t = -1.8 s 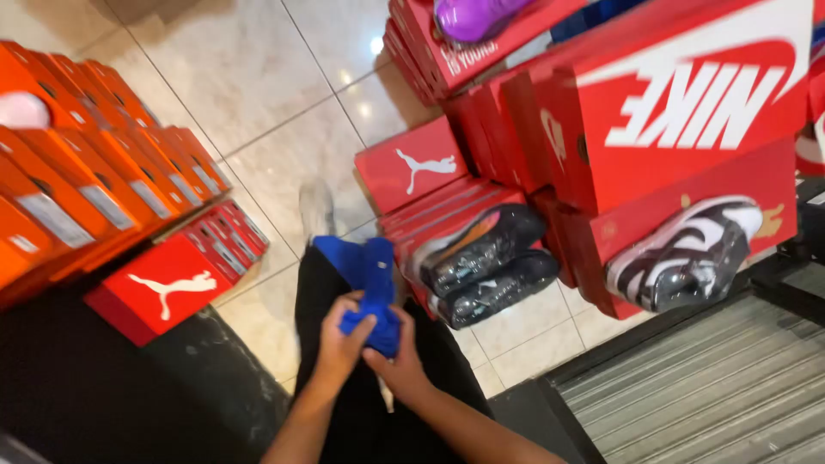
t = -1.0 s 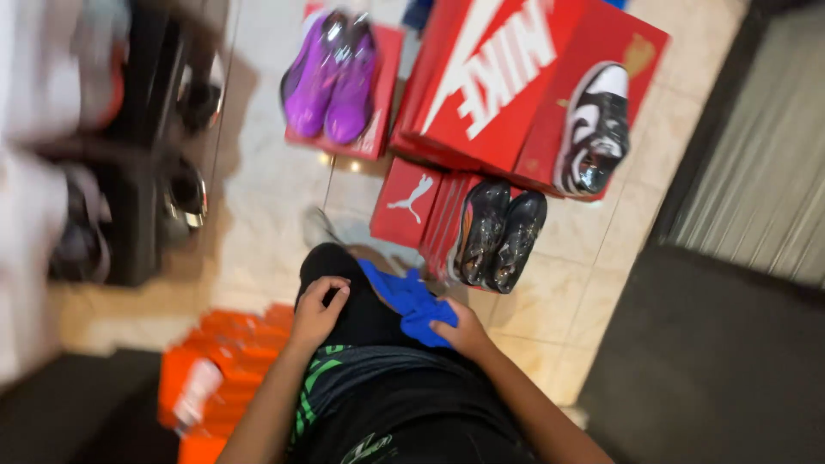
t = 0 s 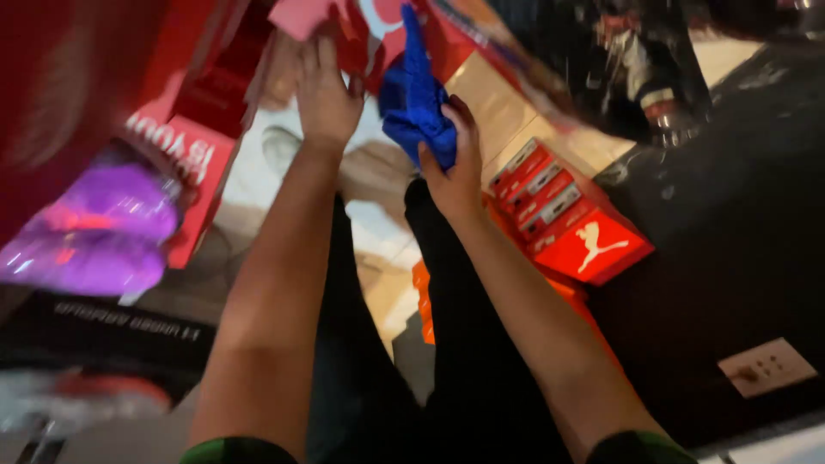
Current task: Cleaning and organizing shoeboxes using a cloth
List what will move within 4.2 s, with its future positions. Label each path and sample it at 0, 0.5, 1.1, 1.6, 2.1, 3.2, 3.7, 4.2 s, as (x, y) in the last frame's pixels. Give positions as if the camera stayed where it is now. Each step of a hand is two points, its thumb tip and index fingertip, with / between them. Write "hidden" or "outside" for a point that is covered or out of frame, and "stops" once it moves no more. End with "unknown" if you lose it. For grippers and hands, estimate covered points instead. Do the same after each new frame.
blue cloth: (418, 106) (413, 44) (419, 49) (428, 41) (404, 26) outside (390, 84) (468, 71)
red Puma shoebox: (374, 28) (361, 35) (358, 48) (378, 52) (368, 28) (376, 55) (371, 32) (369, 42)
left hand: (353, 80)/(324, 33) (359, 65)/outside (349, 62)/(323, 1) (365, 55)/(328, 8) (346, 29)/outside (336, 50)/(323, 19) (334, 50)/(329, 14) (338, 47)/(333, 15)
right hand: (422, 146)/(441, 108) (374, 78)/(386, 42) (388, 87)/(396, 52) (403, 94)/(393, 61) (389, 74)/(377, 42) (357, 3)/outside (390, 117)/(368, 99) (446, 103)/(475, 85)

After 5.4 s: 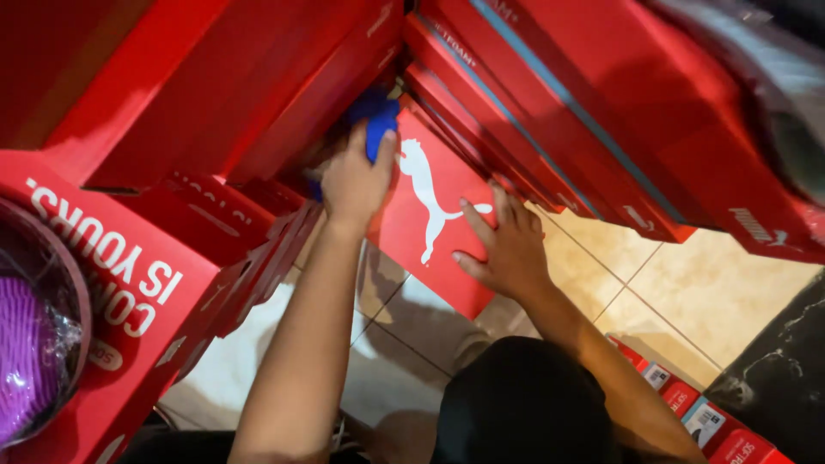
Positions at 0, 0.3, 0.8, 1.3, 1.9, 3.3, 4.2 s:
blue cloth: (374, 122) (365, 131) (385, 294) (403, 285) (414, 162) (333, 326) (422, 345)
red Puma shoebox: (432, 206) (435, 207) (435, 193) (425, 204) (469, 197) (416, 187) (507, 272)
left hand: (391, 138)/(366, 124) (390, 129)/(366, 142) (384, 298)/(367, 283) (398, 271)/(397, 246) (388, 167)/(383, 127) (393, 274)/(366, 250) (429, 305)/(402, 272)
right hand: (456, 253)/(462, 200) (452, 250)/(460, 200) (431, 315)/(415, 246) (495, 269)/(478, 215) (557, 265)/(558, 238) (472, 307)/(452, 263) (585, 291)/(576, 270)

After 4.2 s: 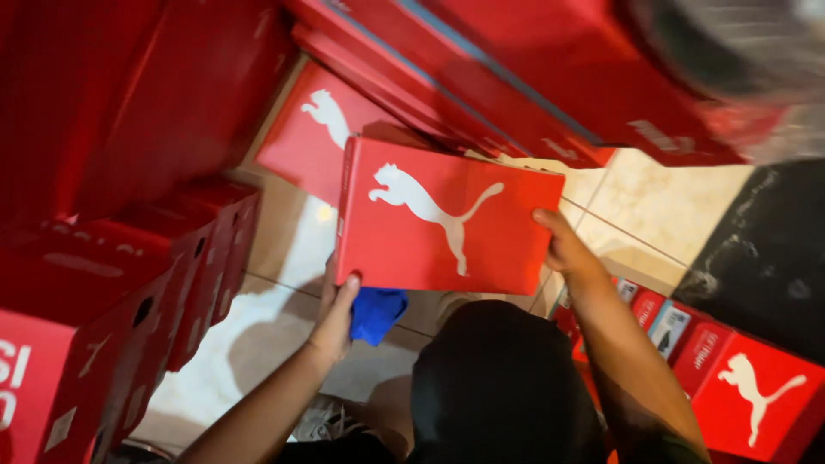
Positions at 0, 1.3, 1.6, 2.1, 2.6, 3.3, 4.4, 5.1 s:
blue cloth: (376, 313) (692, 406) (669, 442) (616, 439) (595, 428) (739, 367) (375, 201) (314, 144)
red Puma shoebox: (447, 219) (753, 339) (738, 406) (702, 409) (702, 424) (755, 381) stops
red Puma shoebox: (322, 129) (322, 129) (322, 129) (322, 129) (322, 129) (322, 129) (367, 186) (382, 193)
left hand: (371, 273)/(341, 246) (804, 429)/(789, 393) outside/(705, 415) (691, 460)/(661, 398) (662, 457)/(645, 415) outside/(781, 392) (309, 202)/(277, 202) (315, 215)/(280, 206)
right hand: (538, 219)/(528, 200) outside outside (823, 379)/(812, 381) outside/(823, 401) (696, 356)/(701, 302) (377, 256)/(353, 235) (278, 195)/(275, 169)

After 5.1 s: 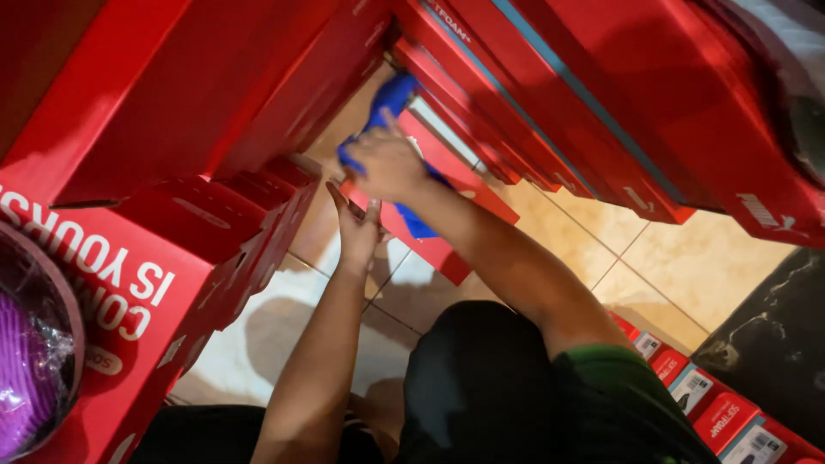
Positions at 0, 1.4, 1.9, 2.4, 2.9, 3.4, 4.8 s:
blue cloth: (391, 142) (451, 165) (512, 222) (428, 342) (550, 250) (421, 144) (369, 286)
red Puma shoebox: (432, 200) (421, 192) (424, 196) (427, 191) (435, 178) (444, 172) (423, 181)
left hand: (372, 207)/(341, 192) (372, 196)/(331, 184) (369, 199)/(339, 189) (377, 195)/(342, 185) (409, 151)/(368, 102) (429, 156)/(398, 142) (412, 240)/(399, 245)
right hand: (348, 181)/(350, 158) (421, 194)/(423, 157) (499, 243)/(510, 227) (472, 306)/(454, 289) (551, 301)/(573, 261) (517, 204)/(502, 177) (494, 252)/(491, 205)

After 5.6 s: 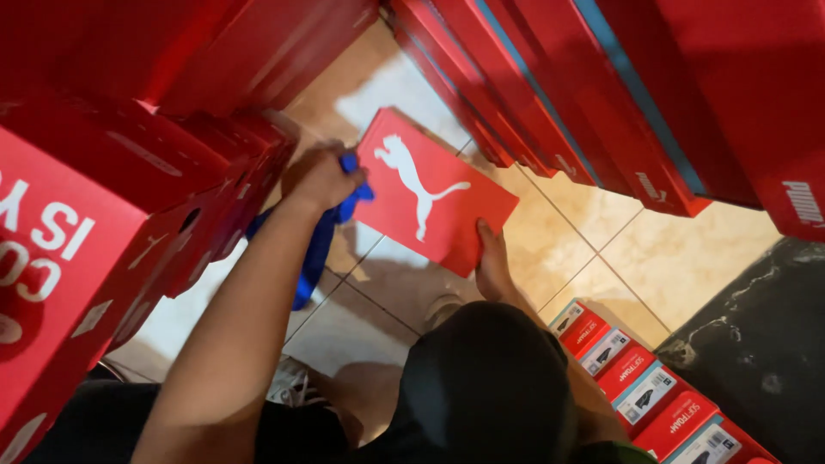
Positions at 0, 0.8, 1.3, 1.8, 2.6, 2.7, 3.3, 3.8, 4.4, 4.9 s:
blue cloth: (320, 219) (375, 273) (581, 309) outside outside outside outside outside outside (672, 382)
red Puma shoebox: (428, 191) (528, 250) (736, 332) outside outside outside outside outside outside outside
left hand: (372, 180)/(352, 157) (462, 259)/(446, 195) (682, 346)/(639, 251) outside outside outside outside outside outside unknown
right hand: (481, 223)/(486, 214) (589, 258)/(583, 245) (779, 333)/(750, 312) outside outside outside outside outside outside (576, 340)/(552, 295)

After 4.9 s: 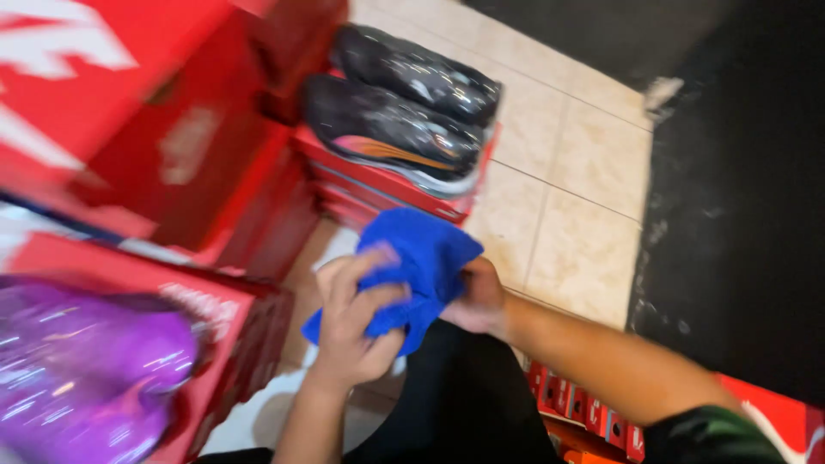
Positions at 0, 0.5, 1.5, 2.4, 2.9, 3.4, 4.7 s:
blue cloth: (406, 273) (347, 432) (586, 136) outside outside outside hidden
red Nike shoebox: (90, 77) (90, 77) (90, 77) (90, 77) (90, 77) (13, 94) outside
left hand: (402, 334)/(406, 301) outside/(331, 439) (446, 198)/(431, 189) (509, 25)/(475, 42) (471, 4)/(436, 34) outside/(164, 77) outside
right hand: (430, 304)/(411, 290) outside (616, 133)/(570, 113) outside outside outside unknown

